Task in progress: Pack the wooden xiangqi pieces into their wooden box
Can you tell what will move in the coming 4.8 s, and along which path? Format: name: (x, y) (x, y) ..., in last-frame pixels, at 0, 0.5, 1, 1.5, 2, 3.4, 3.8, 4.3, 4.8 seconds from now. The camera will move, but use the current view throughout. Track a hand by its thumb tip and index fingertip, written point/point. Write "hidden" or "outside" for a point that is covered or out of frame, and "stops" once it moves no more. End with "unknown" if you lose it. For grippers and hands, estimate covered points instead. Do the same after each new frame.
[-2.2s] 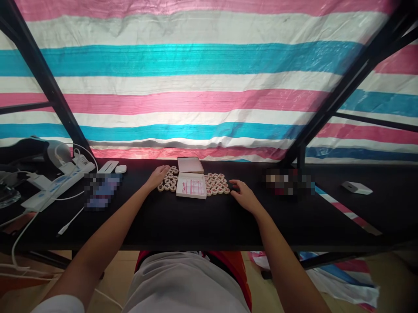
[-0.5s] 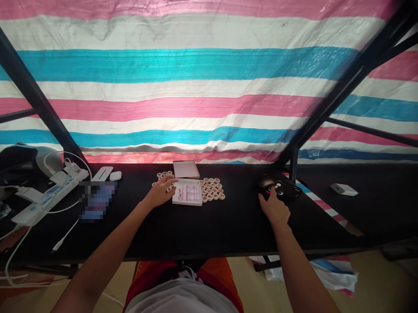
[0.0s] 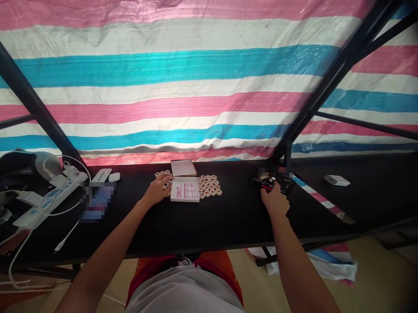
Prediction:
left hand: (171, 183)/(175, 179) (171, 183)/(175, 180) (170, 183)/(175, 180) (169, 199)/(174, 194) (177, 206)/(178, 205) (178, 207)/(179, 207) (183, 214)/(185, 214) (178, 213)/(182, 203) (180, 216)/(183, 211)
right hand: (263, 188)/(277, 184) (269, 190)/(282, 187) (270, 190)/(286, 185) (259, 191)/(268, 185) (264, 189)/(279, 185) (245, 190)/(248, 182) (205, 201)/(200, 195) (189, 192)/(185, 187) (185, 190)/(185, 187)

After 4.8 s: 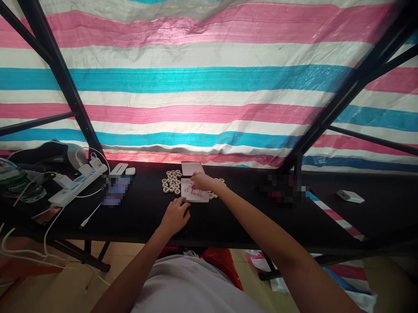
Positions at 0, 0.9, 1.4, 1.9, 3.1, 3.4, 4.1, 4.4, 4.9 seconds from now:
folded red-lined xiangqi board sheet: (193, 187) (191, 170) (191, 171) (194, 172) stops
left hand: (187, 211)/(190, 207) (188, 212)/(191, 208) (188, 211)/(191, 208) (186, 210)/(190, 206) (156, 206)/(149, 212) (156, 199)/(150, 211) (185, 180)/(182, 185) (189, 166)/(188, 165) (196, 175)/(190, 169)
right hand: (193, 189)/(193, 186) (193, 166)/(190, 166) (195, 167)/(194, 165) (212, 211)/(210, 209) (239, 212)/(244, 223) (248, 211)/(246, 225) (208, 208)/(216, 217) stops

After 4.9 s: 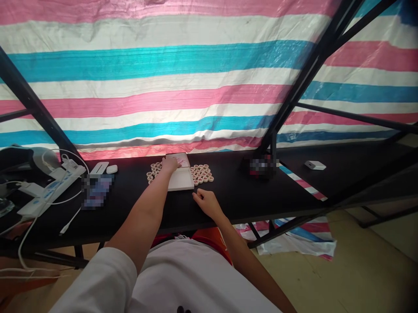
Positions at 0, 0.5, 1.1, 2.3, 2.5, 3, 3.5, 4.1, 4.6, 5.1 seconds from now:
folded red-lined xiangqi board sheet: (181, 162) (181, 162) (179, 162) (177, 163) (178, 178) (181, 181) stops
round wooden xiangqi piece: hidden hidden hidden hidden hidden hidden (151, 184) (151, 184) (163, 182) (169, 178)
left hand: (181, 165)/(174, 161) (175, 159)/(177, 154) (177, 165)/(174, 162) (176, 159)/(178, 161) (174, 174)/(177, 176) (180, 177)/(182, 177) (185, 190)/(181, 191) (152, 187)/(152, 186) (165, 183)/(165, 183) (171, 180)/(171, 181)
right hand: (194, 194)/(202, 201) (193, 194)/(202, 201) (193, 194)/(202, 201) (193, 194)/(202, 202) (193, 195)/(202, 201) (193, 195)/(201, 202) (192, 197)/(188, 192) (193, 195)/(189, 192) (195, 190)/(191, 189) (215, 170)/(213, 168)

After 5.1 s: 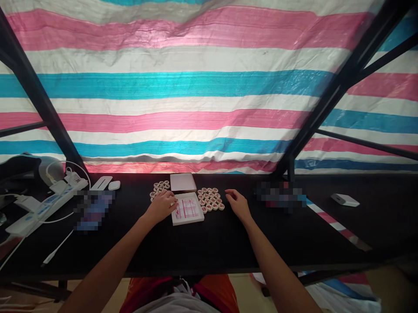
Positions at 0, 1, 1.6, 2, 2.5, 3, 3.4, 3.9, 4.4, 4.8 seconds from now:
round wooden xiangqi piece: hidden hidden (158, 202) (160, 204) (176, 205) (179, 199) stops
left hand: (177, 204)/(177, 204) (177, 205)/(179, 200) (163, 206)/(161, 206) (165, 209)/(161, 208) (181, 204)/(180, 205) (184, 208)/(184, 201) (177, 201)/(179, 200) (190, 211)/(191, 203) (167, 208)/(166, 207) (167, 213)/(164, 212)

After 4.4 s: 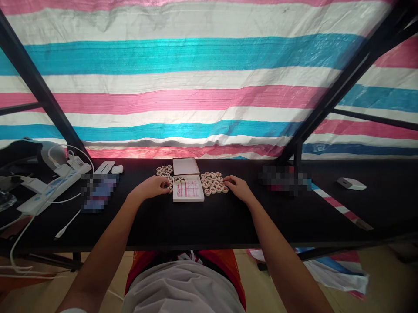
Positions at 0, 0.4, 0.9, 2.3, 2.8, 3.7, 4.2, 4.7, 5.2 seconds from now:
round wooden xiangqi piece: (165, 185) (168, 190) (174, 184) stops
round wooden xiangqi piece: hidden hidden hidden (160, 182) (158, 180) (181, 184) stops
round wooden xiangqi piece: hidden hidden hidden hidden hidden hidden hidden (164, 175) (174, 189)
left hand: (169, 190)/(168, 190) (169, 195)/(167, 194) (177, 185)/(177, 186) (160, 186)/(162, 185) (159, 184)/(156, 184) (181, 187)/(181, 184) (164, 184)/(164, 182) (163, 180)/(163, 180) (177, 192)/(175, 194)

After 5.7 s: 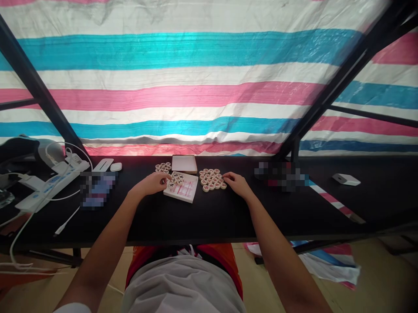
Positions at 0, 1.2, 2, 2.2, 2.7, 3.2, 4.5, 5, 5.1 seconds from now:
round wooden xiangqi piece: hidden (166, 185) (183, 185) stops
round wooden xiangqi piece: hidden hidden (155, 175) (155, 175) (155, 175) (155, 175) (174, 184) (176, 189) (177, 189)
left hand: (167, 185)/(172, 182) (167, 183)/(162, 186) (185, 191)/(184, 192) (183, 191)/(184, 188) (182, 192)/(182, 174) (184, 189)/(180, 172) (177, 188)/(176, 186) (179, 193)/(176, 195) (179, 192)/(175, 195)

